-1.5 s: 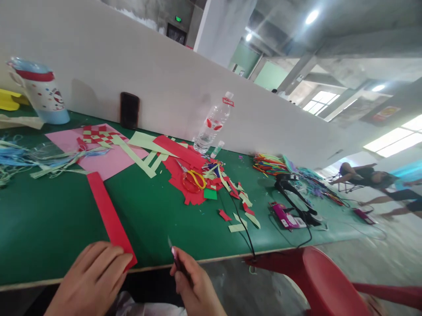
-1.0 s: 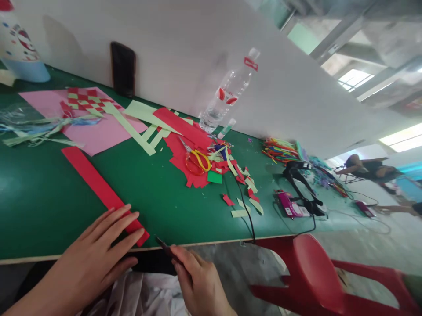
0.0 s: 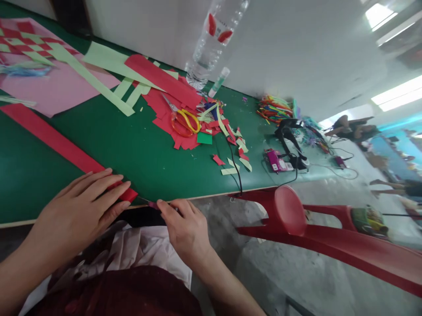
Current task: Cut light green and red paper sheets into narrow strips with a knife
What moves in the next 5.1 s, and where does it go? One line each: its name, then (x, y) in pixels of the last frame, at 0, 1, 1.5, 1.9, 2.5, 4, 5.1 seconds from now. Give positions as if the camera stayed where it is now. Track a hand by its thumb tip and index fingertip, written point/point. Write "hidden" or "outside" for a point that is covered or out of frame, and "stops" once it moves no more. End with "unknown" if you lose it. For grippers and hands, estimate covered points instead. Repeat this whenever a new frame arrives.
long folded red paper strip: (71, 152) (62, 157) (66, 157) (64, 157) (61, 155) (74, 159) (79, 165)
small purple craft knife: (154, 205) (154, 197) (157, 196) (156, 194) (148, 191) (143, 195) (141, 199)
left hand: (113, 205)/(128, 194) (119, 219)/(135, 194) (117, 229)/(136, 194) (128, 240)/(136, 194) (130, 239)/(136, 193) (117, 233)/(120, 190) (115, 231)/(117, 193)
right hand: (167, 209)/(156, 201) (164, 200)/(156, 193) (167, 197)/(159, 191) (165, 193)/(158, 190) (159, 191)/(152, 189) (152, 194)/(146, 191) (150, 198)/(143, 194)

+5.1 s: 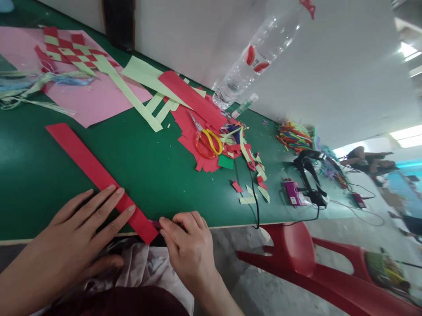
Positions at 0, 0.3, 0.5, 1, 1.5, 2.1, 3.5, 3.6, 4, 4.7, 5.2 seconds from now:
long folded red paper strip: (102, 178) (101, 178) (101, 179) (101, 179) (100, 180) (102, 180) (105, 183) (105, 183) (105, 183) (106, 188) (107, 190)
small purple craft knife: (158, 225) (159, 223) (155, 221) (156, 217) (156, 213) (152, 212) stops
left hand: (126, 257)/(133, 212) (127, 257)/(133, 213) (126, 258)/(132, 212) (126, 259)/(134, 212) (126, 259)/(132, 212) (118, 259)/(126, 207) (121, 259)/(130, 203) (121, 259)/(130, 203) (119, 263)/(128, 203) (121, 257)/(128, 204) (119, 259)/(125, 202)
right hand: (167, 225)/(160, 219) (169, 222)/(162, 218) (166, 221)/(159, 216) (166, 217)/(159, 214) (164, 215)/(157, 210) (162, 212)/(155, 209) stops

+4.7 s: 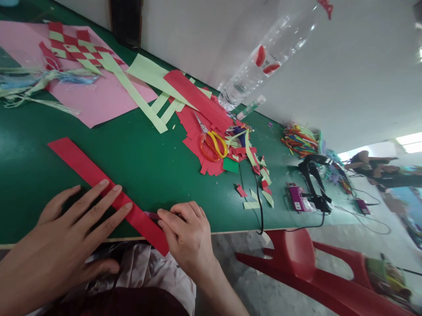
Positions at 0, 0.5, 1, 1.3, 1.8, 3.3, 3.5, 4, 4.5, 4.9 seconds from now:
long folded red paper strip: (109, 190) (111, 192) (110, 192) (110, 193) (110, 194) (123, 204) stops

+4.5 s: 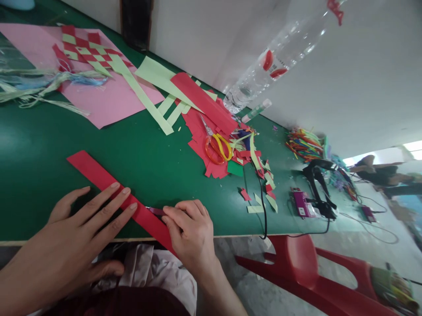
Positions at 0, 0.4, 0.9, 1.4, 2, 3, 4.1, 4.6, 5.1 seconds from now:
long folded red paper strip: (129, 204) (129, 204) (130, 205) (133, 209) (133, 210) (134, 210) (135, 211) (136, 211) (140, 222)
small purple craft knife: (159, 212) (158, 210) (156, 208) (154, 211) (151, 208) (152, 206) (150, 201) (148, 199) (149, 207)
left hand: (128, 264)/(135, 208) (127, 268)/(137, 207) (127, 270)/(138, 208) (128, 269)/(135, 207) (128, 272)/(139, 207) (123, 257)/(124, 189) (118, 261)/(121, 194) (119, 261)/(124, 195) (117, 267)/(126, 200)
right hand: (168, 212)/(161, 211) (167, 209)/(160, 209) (165, 208)/(159, 207) (162, 212)/(156, 211) (160, 208)/(154, 207) (159, 206)/(154, 206) (158, 203)/(152, 202) (156, 200)/(151, 201) (156, 207)/(152, 206)

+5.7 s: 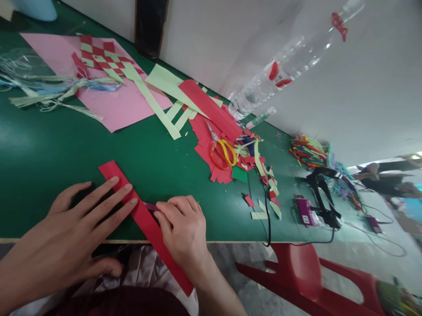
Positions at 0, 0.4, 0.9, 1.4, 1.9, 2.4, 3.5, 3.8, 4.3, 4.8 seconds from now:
long folded red paper strip: (147, 225) (148, 225) (148, 224) (150, 231) (150, 231) (151, 231) (151, 244) stops
small purple craft knife: (153, 207) (154, 205) (154, 202) (154, 206) (152, 204) (150, 201) (148, 205) (148, 203) (149, 200) (146, 198)
left hand: (124, 267)/(135, 202) (124, 267)/(136, 203) (124, 268)/(137, 203) (124, 273)/(138, 207) (122, 274)/(139, 207) (121, 275)/(138, 207) (119, 267)/(127, 195) (121, 270)/(128, 195) (118, 274)/(129, 196) (120, 269)/(128, 196)
right hand: (161, 207)/(156, 208) (162, 206)/(157, 206) (161, 203)/(156, 203) (160, 206)/(156, 205) (158, 204)/(155, 205) (158, 200)/(155, 201) (154, 204)/(152, 206) (156, 203)/(152, 205) (155, 200)/(151, 201) (154, 199)/(150, 198)

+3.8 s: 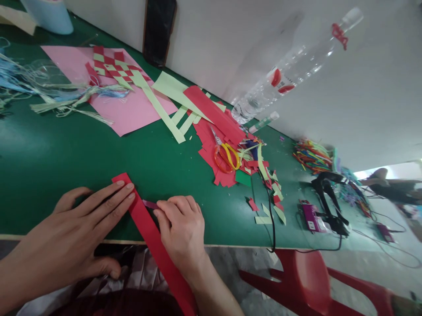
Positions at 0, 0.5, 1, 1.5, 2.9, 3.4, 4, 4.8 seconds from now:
long folded red paper strip: (156, 246) (156, 245) (156, 245) (156, 246) (144, 184) (121, 151) (132, 182) (121, 177)
small purple craft knife: (153, 205) (154, 203) (152, 200) (150, 199) (244, 209) (197, 224) (190, 214) (195, 231)
left hand: (127, 271)/(136, 197) (124, 275)/(136, 198) (125, 270)/(135, 198) (126, 266)/(132, 192) (129, 177)/(129, 184) (135, 170)/(142, 170) (146, 231)/(140, 230) (154, 251)/(168, 214)
right hand: (161, 205)/(157, 207) (160, 202)/(157, 203) (159, 201)/(155, 201) (157, 200)/(153, 201) (246, 214)/(236, 205) (173, 236)/(171, 225) (179, 220)/(181, 232) (211, 238)/(197, 227)

